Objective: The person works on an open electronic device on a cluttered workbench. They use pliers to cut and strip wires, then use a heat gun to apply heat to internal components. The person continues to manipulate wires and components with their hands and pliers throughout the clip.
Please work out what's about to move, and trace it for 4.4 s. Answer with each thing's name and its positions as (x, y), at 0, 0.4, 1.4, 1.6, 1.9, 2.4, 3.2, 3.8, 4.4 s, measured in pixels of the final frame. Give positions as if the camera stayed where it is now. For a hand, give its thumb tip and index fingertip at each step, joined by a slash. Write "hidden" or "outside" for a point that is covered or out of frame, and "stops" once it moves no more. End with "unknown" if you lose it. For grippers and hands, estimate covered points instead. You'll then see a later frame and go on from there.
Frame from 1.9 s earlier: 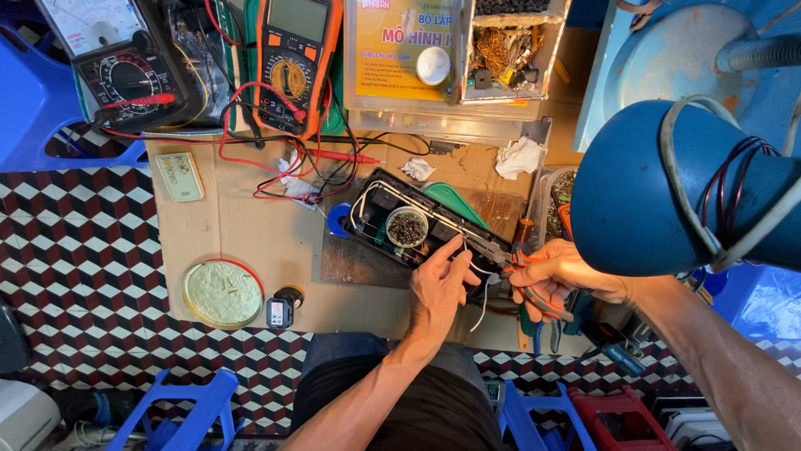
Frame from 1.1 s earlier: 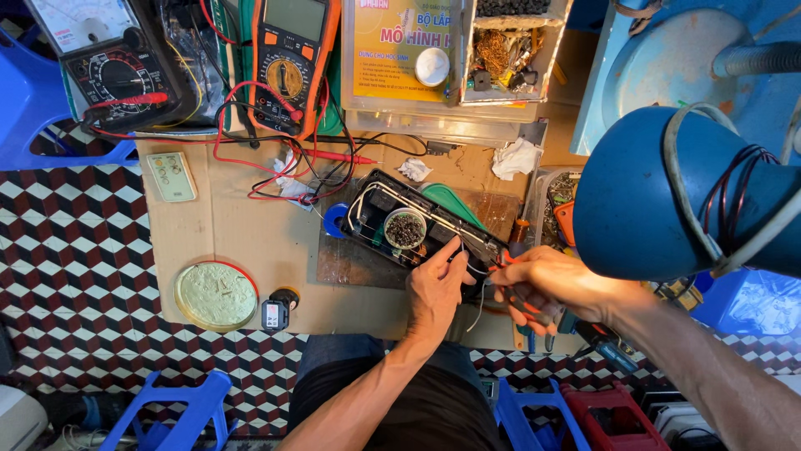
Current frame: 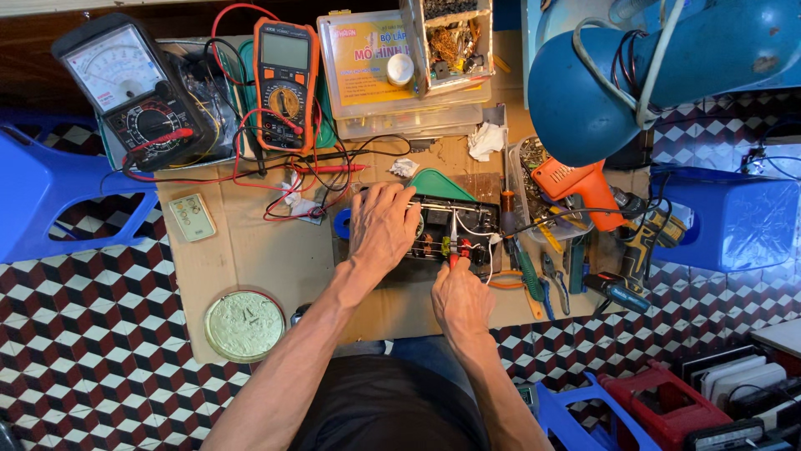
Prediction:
red-handled pliers: (453, 253) (487, 251) (484, 229) (484, 229) (486, 222) (476, 247) (481, 248) (487, 226) (486, 217)
left hand: (418, 208)/(413, 190) (436, 219)/(431, 203) stops
right hand: (445, 267)/(457, 275) (485, 265)/(484, 281) (486, 231)/(486, 253) (488, 230)/(487, 248) (491, 225)/(493, 245) (473, 258)/(485, 269) (479, 260)/(482, 277) (483, 231)/(491, 251) (490, 225)/(504, 243)

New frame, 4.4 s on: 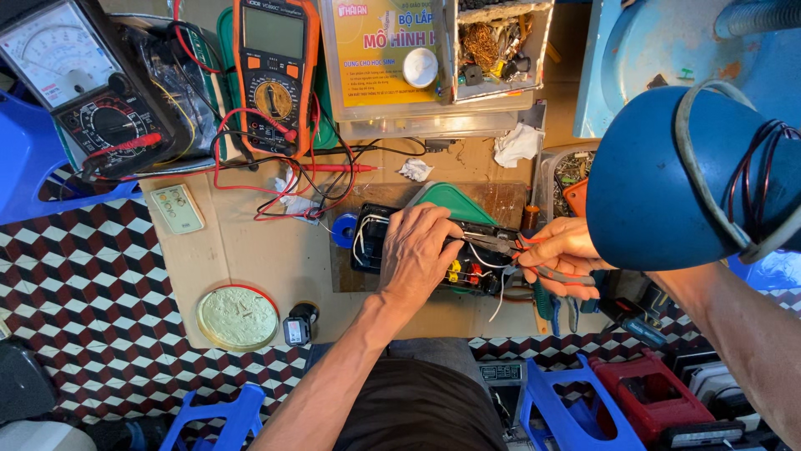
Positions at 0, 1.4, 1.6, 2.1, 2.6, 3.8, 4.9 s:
red-handled pliers: (519, 249) (511, 269) (514, 253) (513, 251) (474, 282) (496, 338) (552, 267)
left hand: (461, 247)/(455, 231) (454, 240)/(450, 235) (454, 239)/(449, 233) (455, 239)/(449, 234) (452, 240)/(448, 235) (458, 234)/(462, 216) (462, 233)/(462, 222)
right hand: (523, 261)/(535, 284) (514, 277)/(518, 301) (516, 262)/(525, 288) (518, 266)/(534, 288) (467, 292)/(480, 302) (489, 351)/(476, 344) (552, 283)/(539, 292)

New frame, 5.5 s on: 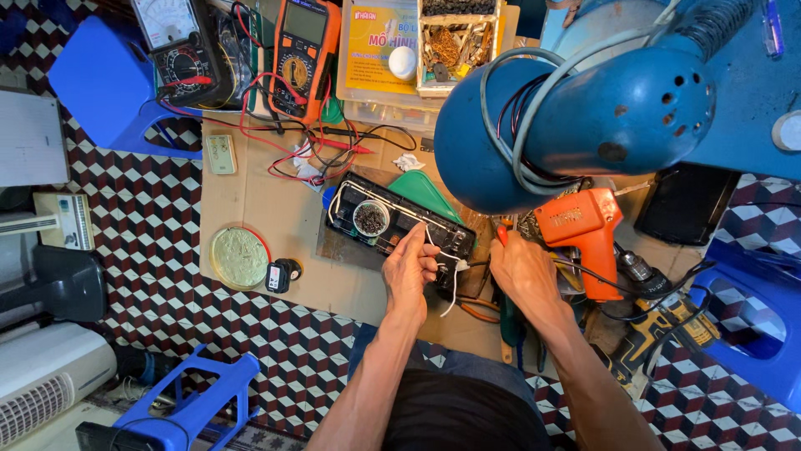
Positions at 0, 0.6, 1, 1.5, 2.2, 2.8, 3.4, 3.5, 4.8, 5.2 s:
open black electronic device: (400, 231) (392, 243) (379, 236) (386, 228) (386, 228) (386, 228) (386, 228) (386, 228) (398, 231) (391, 245)
red-handled pliers: (502, 232) (476, 215) stops
small round cup of screws: (370, 218) (370, 218) (370, 218) (370, 218) (370, 218) (370, 218) (370, 218) (370, 218) (376, 218) (382, 253)
orange soldering gun: (578, 219) (578, 219) (578, 219) (578, 219) (578, 219) (577, 217) (574, 221) (586, 281) (470, 332) (456, 359)
left hand: (418, 234)/(424, 226) (322, 245)/(336, 250) (317, 221)/(320, 200) (298, 216)/(297, 220) (286, 211)/(281, 178) (624, 289)/(620, 277) (651, 252)/(637, 243) (646, 247)/(627, 239) (360, 243)/(365, 195) (365, 277)/(362, 236)
right hand: (499, 242)/(507, 251) (484, 275)/(504, 260) (489, 373)/(490, 375) (525, 364)/(543, 359) (620, 319)/(622, 311) (574, 290)/(614, 276) (595, 276)/(606, 265) (605, 305)/(613, 284) (409, 341)/(426, 331) (399, 350)/(440, 336)

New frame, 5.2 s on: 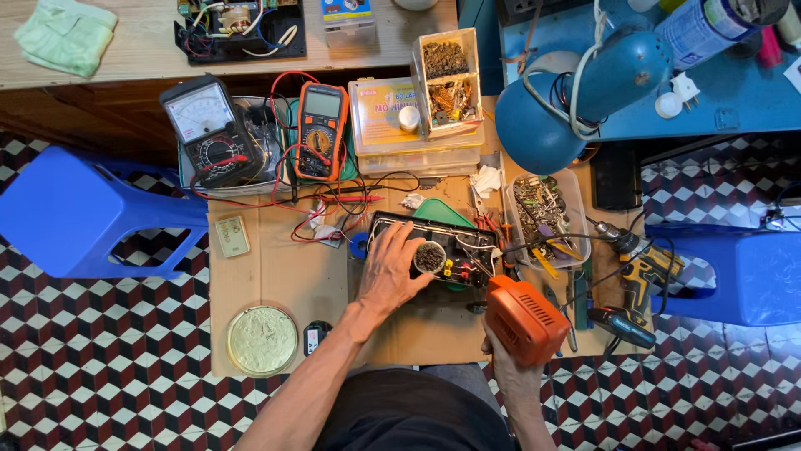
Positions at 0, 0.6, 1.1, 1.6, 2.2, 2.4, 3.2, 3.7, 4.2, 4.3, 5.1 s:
small round cup of screws: (429, 257) (445, 239) stops
orange soldering gun: (526, 318) (501, 302) (498, 315) (502, 306) (499, 300) (495, 302) (506, 299) (545, 273) (549, 258) (556, 258) (528, 281)
thin piece of solder wire: hidden hidden hidden (366, 259) (419, 264) (447, 244) (463, 229) (492, 265) (480, 265) (479, 260) (435, 221)
left hand: (428, 275)/(420, 238) (418, 289)/(412, 276) (350, 222)/(334, 217) (352, 254)/(355, 252) (406, 264)/(408, 261) (437, 250)/(440, 246) (456, 226)/(453, 232) (487, 262)/(480, 266) (467, 266)/(464, 269) (459, 259)/(457, 263) (427, 222)/(421, 223)
right hand: (483, 322)/(511, 298) (478, 322)/(473, 303) (480, 335)/(481, 315) (470, 317)/(479, 304) (463, 319)/(464, 296) (463, 311)/(473, 289) (474, 305)/(481, 293) (493, 271)/(498, 271) (496, 260)/(504, 247) (502, 259)/(512, 247) (488, 285)/(518, 267)

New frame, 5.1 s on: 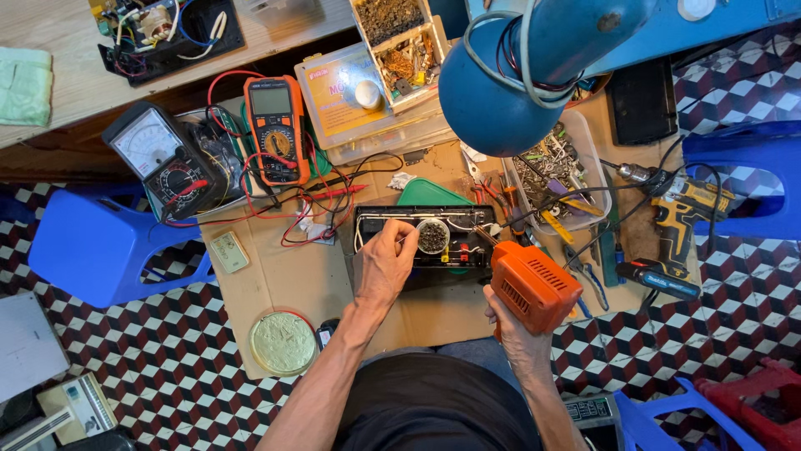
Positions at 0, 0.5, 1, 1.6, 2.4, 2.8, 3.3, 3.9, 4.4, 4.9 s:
small round cup of screws: (432, 236) (432, 236) (387, 239) (376, 242) stops
orange soldering gun: (534, 287) (544, 295) (530, 296) (510, 285) (504, 286) stops
left hand: (414, 233)/(408, 234) (438, 261)/(431, 251) (399, 254)/(388, 255) (422, 234)/(420, 233) stops
right hand: (491, 293)/(524, 266) (496, 300)/(519, 283) (486, 305)/(518, 279) (472, 302)/(493, 275) (475, 311)/(464, 292) (477, 312)/(463, 293) (473, 311)/(468, 291) (467, 303)/(477, 287) stops

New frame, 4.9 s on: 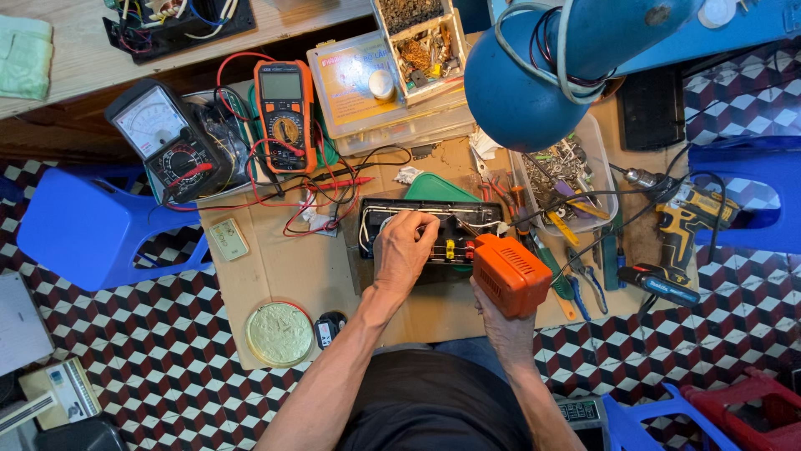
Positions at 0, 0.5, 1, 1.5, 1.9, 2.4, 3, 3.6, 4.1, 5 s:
right hand: (474, 295)/(483, 273) (474, 300)/(466, 281) (471, 297)/(472, 276) (474, 297)/(468, 280) (473, 295)/(474, 274) (474, 295)/(472, 275) (472, 295)/(478, 273) (474, 292)/(489, 269) (472, 295)/(481, 270) (474, 289)/(495, 261)

